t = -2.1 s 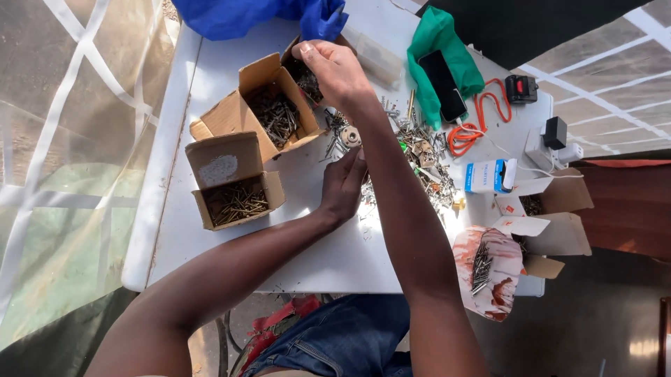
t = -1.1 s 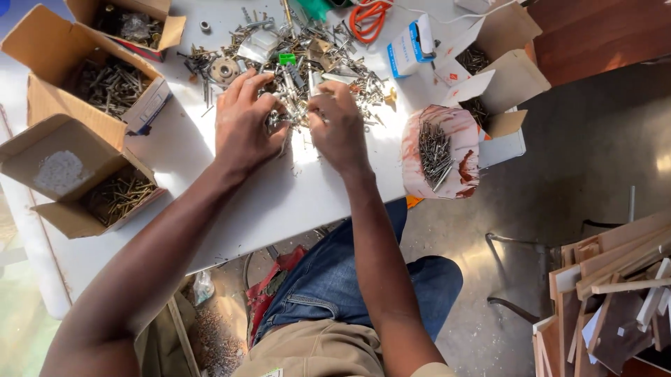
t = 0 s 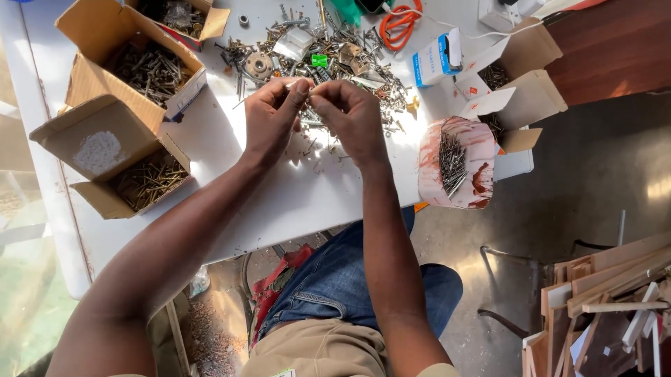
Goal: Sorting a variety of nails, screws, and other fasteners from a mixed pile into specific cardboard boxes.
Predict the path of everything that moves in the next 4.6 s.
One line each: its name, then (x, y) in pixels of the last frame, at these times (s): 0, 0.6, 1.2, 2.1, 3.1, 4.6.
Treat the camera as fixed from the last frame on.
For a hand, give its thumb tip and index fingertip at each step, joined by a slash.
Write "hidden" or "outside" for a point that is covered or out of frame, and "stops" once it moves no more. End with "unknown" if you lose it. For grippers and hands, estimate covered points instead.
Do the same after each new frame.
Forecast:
bunch of long silver bolts: hidden hidden hidden hidden (309, 102) (292, 85)
handful of thin nails: (299, 96) (295, 93) (295, 98) (295, 104) (281, 99) hidden
left hand: (306, 81)/(311, 86) (306, 85)/(308, 97) (326, 104)/(316, 109) (321, 94)/(318, 104) (311, 84)/(311, 93) (295, 70)/(298, 76)
right hand: (310, 98)/(310, 96) (318, 115)/(326, 107) (322, 126)/(322, 116) (317, 117)/(318, 115) (315, 111)/(316, 121) (314, 109)/(313, 119)

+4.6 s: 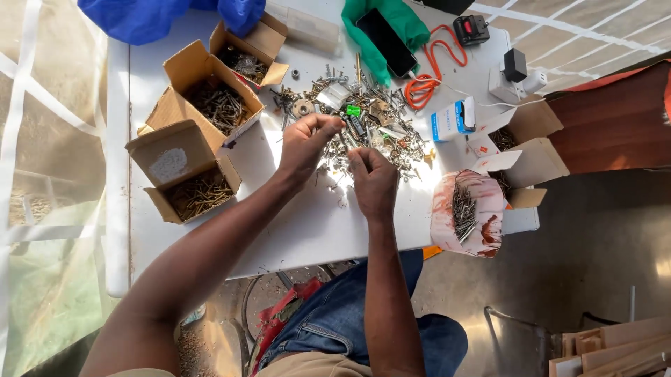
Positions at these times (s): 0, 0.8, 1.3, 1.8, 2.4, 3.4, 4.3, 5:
bunch of long silver bolts: (338, 130) (323, 149) (310, 140) (306, 134) (296, 130) hidden (306, 134) (308, 140)
handful of thin nails: hidden (326, 155) (310, 143) (304, 131) (293, 126) hidden (305, 131) (307, 139)
left hand: (343, 118)/(342, 123) (314, 117)/(343, 127) (302, 107)/(323, 117) (309, 114)/(316, 115) (292, 109)/(306, 117) (345, 120)/(344, 127) (304, 96)/(318, 116) (304, 105)/(305, 133)
right hand: (351, 151)/(348, 159) (350, 153)/(349, 157) (315, 165)/(318, 166) (319, 206)/(321, 208) (377, 164)/(379, 164) (381, 156)/(368, 165) (344, 183)/(351, 183) (342, 195)/(344, 200)

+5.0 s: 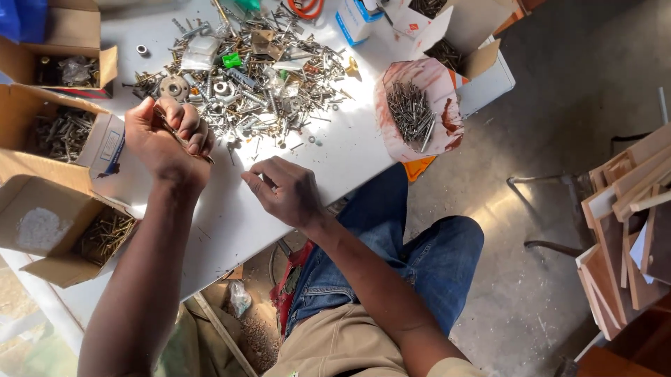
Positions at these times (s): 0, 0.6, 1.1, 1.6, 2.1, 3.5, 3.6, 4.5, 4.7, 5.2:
bunch of long silver bolts: (178, 131) hidden hidden hidden (200, 138) (294, 124) (306, 122) (297, 126) (318, 126) (437, 142)
handful of thin nails: (176, 130) (178, 129) (178, 125) (186, 132) (194, 138) (242, 160) (246, 159) (278, 156) hidden hidden
left hand: (144, 95)/(170, 125) (146, 86)/(169, 132) (159, 85)/(176, 126) (133, 86)/(167, 131) (139, 93)/(183, 133) (272, 144)/(265, 154) (293, 161)/(277, 177) (288, 155)/(270, 178) (289, 159)/(268, 186) (269, 140)/(248, 184)
right hand: (245, 173)/(253, 177) (253, 154)/(258, 152) (257, 90)/(240, 66) (223, 116)/(219, 103) (189, 144)/(204, 127) (301, 98)/(292, 111) (313, 98)/(301, 107) (313, 110)/(295, 104) (332, 109)/(317, 108) (460, 123)/(441, 140)

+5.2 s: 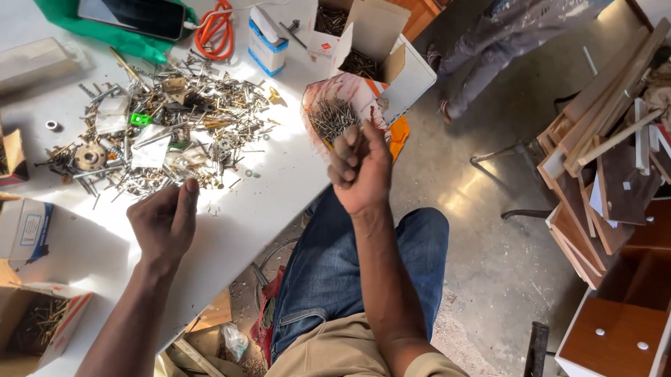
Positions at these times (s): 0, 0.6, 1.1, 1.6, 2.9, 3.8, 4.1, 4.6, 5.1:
small clear zip bag with white strip: (112, 114) (112, 114) (112, 114) (112, 114) (112, 114) (125, 110) (140, 93) (164, 133) (148, 157)
small translucent plastic bag: (150, 146) (150, 146) (150, 146) (150, 146) (181, 103) (62, 171) (76, 159) (107, 149) (137, 158)
bunch of long silver bolts: (351, 145) (303, 34) (288, 57) (291, 65) stops
handful of thin nails: hidden hidden hidden (118, 187) (83, 191) hidden hidden hidden hidden
left hand: (188, 179)/(179, 226) (199, 185)/(193, 221) (177, 177)/(173, 217) (124, 162)/(129, 176) (73, 161)/(89, 167) (47, 175)/(60, 182) (66, 166)/(84, 173) (94, 155)/(101, 151) (148, 154)/(148, 156)
right hand: (368, 122)/(353, 142) (309, 50)/(297, 27) (295, 63)/(291, 52) (194, 118)/(178, 103) (185, 96)/(193, 101) (120, 120)/(108, 110) (132, 95)/(131, 80) (160, 129)/(169, 121) (150, 156)/(147, 144)

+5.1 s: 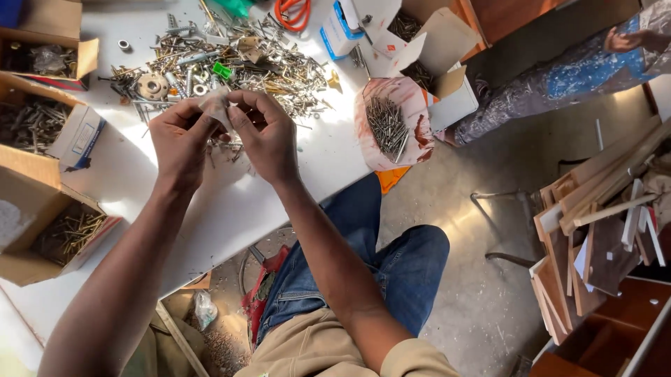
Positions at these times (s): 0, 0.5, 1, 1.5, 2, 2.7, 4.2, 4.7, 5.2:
small clear zip bag with white strip: (216, 106) (230, 108) (240, 111) (253, 118) hidden hidden hidden hidden hidden
small translucent plastic bag: (213, 104) (228, 110) (238, 112) (254, 121) hidden hidden hidden hidden hidden
left hand: (223, 102)/(221, 105) (231, 116)/(223, 103) (238, 119)/(231, 104) (226, 109)/(241, 98) (175, 88)/(189, 104) (158, 89)/(174, 105) (154, 91)/(172, 109) stops
right hand: (229, 105)/(228, 93) (232, 115)/(230, 105) (233, 122)/(224, 130) (261, 111)/(252, 130) (388, 35)/(404, 23) (277, 85)/(279, 88) (260, 88)/(263, 91) (246, 96)/(258, 96) (245, 109)/(259, 90)

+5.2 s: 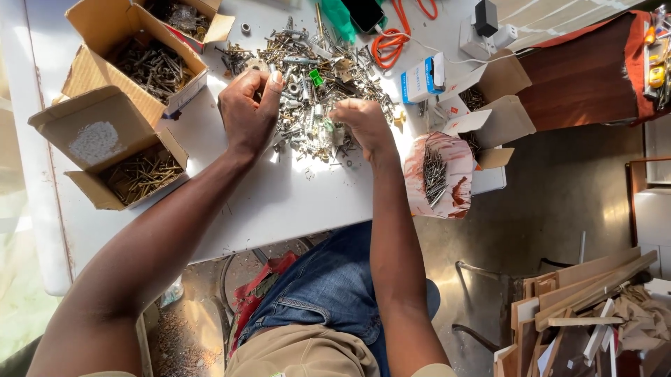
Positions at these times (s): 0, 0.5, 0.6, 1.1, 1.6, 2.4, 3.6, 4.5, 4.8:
handful of thin nails: (257, 96) (261, 97) (266, 100) (295, 119) (292, 116) (259, 93) (247, 86) (289, 112) (287, 115)
small green plastic piece: (316, 78) (316, 78) (316, 78) (316, 78) (316, 78) hidden (323, 108) (330, 119) (333, 124)
left hand: (276, 76)/(277, 96) (278, 75)/(284, 88) (289, 81)/(290, 91) (330, 116)/(327, 113) (324, 111)/(319, 117) (277, 80)/(278, 82) (261, 74)/(265, 70) (316, 104)/(310, 105) (311, 108)/(309, 110)
right hand: (330, 116)/(339, 103) (344, 117)/(344, 118) (341, 116)/(343, 117) (320, 126)/(322, 131) (321, 135)/(324, 137) (315, 73)/(317, 76) (300, 91)/(303, 85) (322, 87)/(316, 87) (348, 77)/(338, 79)

